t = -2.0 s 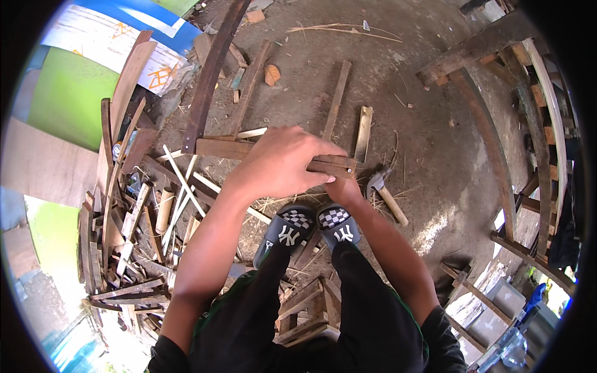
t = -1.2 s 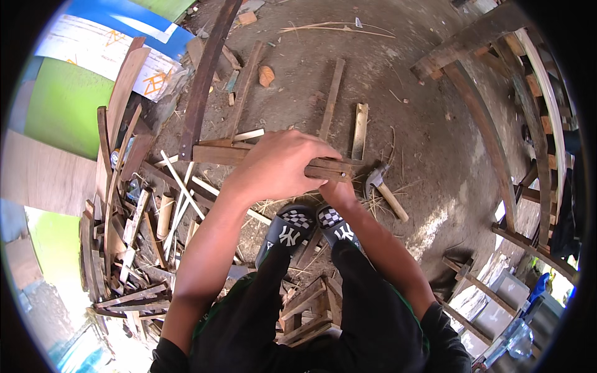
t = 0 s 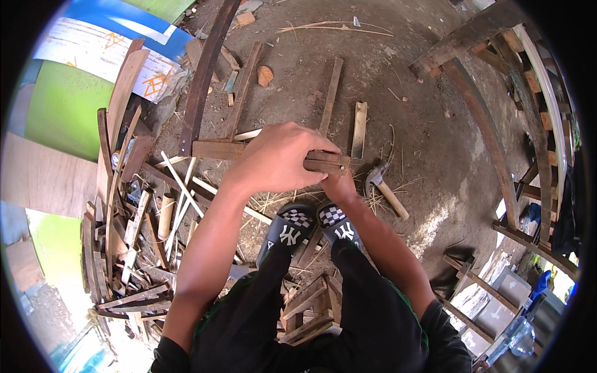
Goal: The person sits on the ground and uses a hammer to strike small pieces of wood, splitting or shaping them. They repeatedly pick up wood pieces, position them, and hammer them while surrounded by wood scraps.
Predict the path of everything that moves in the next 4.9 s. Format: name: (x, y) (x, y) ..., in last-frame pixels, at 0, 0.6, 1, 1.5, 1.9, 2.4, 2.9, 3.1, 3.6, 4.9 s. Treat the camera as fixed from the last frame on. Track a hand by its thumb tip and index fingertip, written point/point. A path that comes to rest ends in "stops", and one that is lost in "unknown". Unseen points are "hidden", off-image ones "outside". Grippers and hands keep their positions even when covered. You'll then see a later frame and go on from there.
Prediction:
claw hammer with wooden handle: (386, 191) (385, 187) (387, 189) (414, 214) (429, 212) (446, 217) (468, 215) (406, 209) (407, 195) (384, 165)
flat brown wooden slat: (271, 156) (269, 160) (272, 161) (267, 153) (267, 156) (261, 147) (263, 149) (267, 149) (268, 155) (267, 160)
short wooden batten: (354, 165) (360, 165) (363, 169) (358, 170) (355, 170) (326, 162) hidden hidden hidden (340, 174)
wooden chair frame with curved dark rail: (203, 72) (200, 71) (206, 72) (199, 78) (199, 77) (197, 77) (198, 78) (207, 74) (205, 78) (220, 66)
left hand: (317, 175)/(332, 152) (318, 181)/(330, 158) (319, 181)/(331, 157) (308, 169)/(304, 159) (296, 168)/(296, 164) (294, 159)/(292, 153) (300, 162)/(295, 153) (303, 163)/(300, 153) (303, 170)/(301, 160) (305, 177)/(303, 162)
right hand: (321, 170)/(318, 155) (375, 185)/(387, 179) (384, 194)/(389, 193) (402, 216)/(401, 197) (405, 194)/(405, 179) (412, 200)/(411, 182) (426, 192)/(424, 172) (391, 194)/(397, 179) (395, 189)/(396, 182) (325, 183)/(325, 158)

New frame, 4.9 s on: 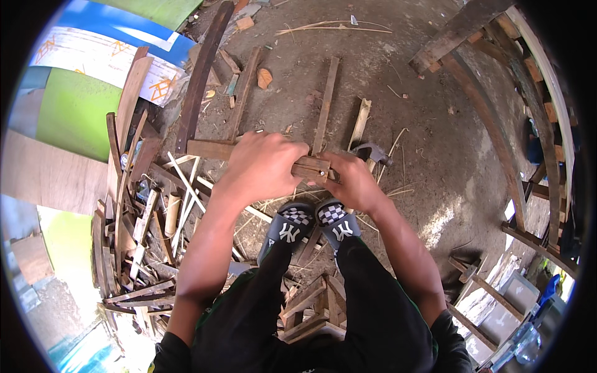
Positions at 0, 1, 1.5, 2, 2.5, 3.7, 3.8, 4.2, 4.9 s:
flat brown wooden slat: (258, 159) (258, 159) (260, 159) (267, 164) (269, 157) (273, 172) (272, 172) (282, 180) (285, 182)
short wooden batten: (332, 172) (340, 180) (348, 177) (350, 201) (359, 185) (368, 183) stops
left hand: (295, 175)/(294, 160) (286, 178)/(292, 160) (291, 178)/(295, 161) (295, 186)/(300, 174) (300, 179)/(307, 162) (301, 182)/(305, 164) (301, 184)/(305, 166) (311, 197)/(314, 181) (308, 198)/(316, 178)
right hand: (319, 182)/(319, 157) (328, 191)/(341, 181) (340, 190)/(349, 174) (337, 216)/(340, 209) (345, 198)/(363, 197) (333, 183)/(329, 168) (327, 190)/(328, 178) (323, 206)/(338, 200) (324, 209)/(342, 202)

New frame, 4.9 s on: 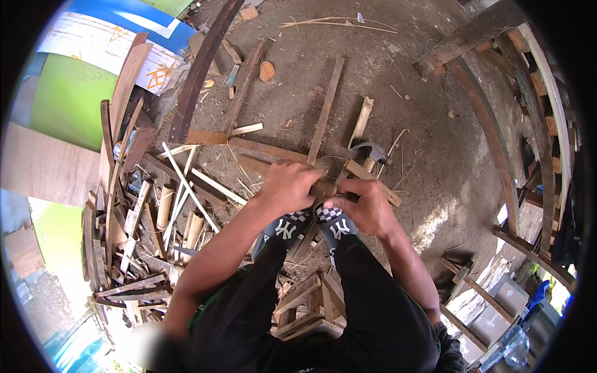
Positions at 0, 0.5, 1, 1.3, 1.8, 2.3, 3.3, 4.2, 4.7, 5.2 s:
flat brown wooden slat: (285, 177) (279, 183) (256, 189) (267, 193) (269, 190) (270, 185) (290, 163) (274, 153) (274, 145) (270, 137)
left hand: (307, 195)/(317, 175) (310, 194)/(312, 183) (291, 186)/(284, 176) (307, 185)/(294, 172) (310, 189)/(298, 179) (306, 191)/(300, 172) (252, 166)/(250, 163) (236, 155)/(237, 155) (242, 160)/(239, 152) (195, 235)/(195, 227)
right hand: (325, 206)/(342, 200) (326, 196)/(340, 195) (345, 175)/(349, 186) (342, 180)/(339, 182) (332, 180)/(332, 168) (314, 184)/(313, 174) (335, 152)/(337, 151) (323, 147)/(325, 140) (321, 137)/(322, 129) (358, 110)/(354, 103)

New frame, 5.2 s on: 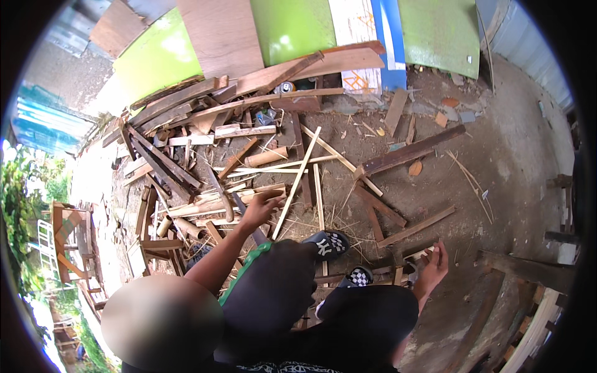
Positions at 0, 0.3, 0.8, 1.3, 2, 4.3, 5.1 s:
long dark plank with nail: hidden hidden hidden hidden hidden (102, 149) (117, 125)
left hand: (277, 200)/(279, 194) (218, 213)/(225, 208) (146, 242)/(149, 231) (101, 276)/(103, 265) (91, 189)/(91, 172) (71, 159)/(91, 142) (75, 149)/(92, 117)
right hand: (437, 247)/(438, 241) (494, 285)/(495, 272) outside/(499, 353) outside/(393, 348) (169, 230)/(167, 206) (165, 136)/(159, 112) (190, 128)/(201, 111)

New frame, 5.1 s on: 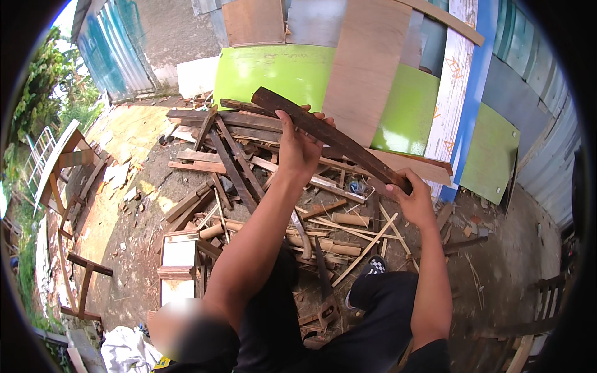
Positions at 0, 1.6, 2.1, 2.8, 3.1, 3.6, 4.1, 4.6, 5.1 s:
long dark plank with nail: (336, 138) (329, 159) (336, 158) (364, 164) (360, 166) (328, 185) (392, 210) (425, 222) (442, 217)
left hand: (272, 113)/(308, 106) (281, 127)/(298, 135) (298, 121)/(313, 127) (360, 144)/(353, 143) (362, 146)/(351, 143) (321, 158)/(310, 150) (397, 182)/(382, 169) (437, 210)/(427, 200) (453, 224)/(445, 211)
right hand: (390, 185)/(397, 179) (374, 186)/(386, 191) (382, 181)/(386, 197) (427, 187)/(427, 187) (452, 213)/(452, 205) (449, 255)/(451, 249) (458, 268)/(459, 263) (452, 280)/(452, 279) (409, 306)/(408, 306)

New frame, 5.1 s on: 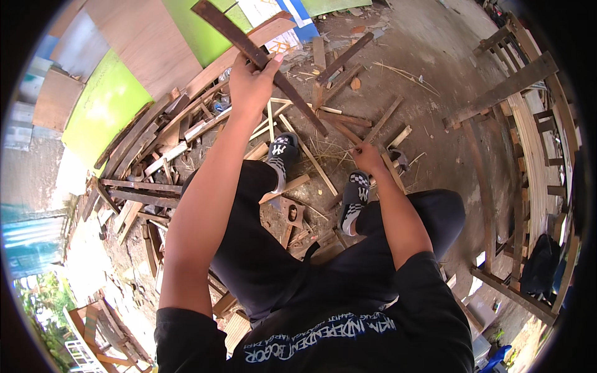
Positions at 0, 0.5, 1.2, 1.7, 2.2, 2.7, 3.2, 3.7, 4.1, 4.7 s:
claw hammer with wooden handle: (396, 160) (396, 160) (396, 160) (405, 163) (424, 159) (486, 187) (490, 192) (491, 161) (524, 195) (429, 132)
long dark plank with nail: (264, 63) (372, 57) (320, 68) (326, 62) (327, 87) (320, 95) (334, 106) (350, 131) (349, 156) (335, 157)
left hand: (279, 57)/(264, 56) (385, 44)/(365, 37) (329, 56)/(317, 56) (337, 51)/(324, 51) (329, 72)/(321, 67) (314, 68)/(312, 57) (344, 81)/(341, 78) (365, 125)/(355, 113) (376, 159)/(368, 145) (358, 167)/(358, 154)
right hand: (353, 150)/(355, 150) (393, 167)/(395, 167) (388, 180)/(398, 186) (398, 173)/(399, 179) (407, 139)/(403, 145) (438, 134)/(430, 137) (468, 149)/(445, 144) (469, 174)/(449, 167) (542, 201)/(527, 190) (420, 176)/(413, 182)

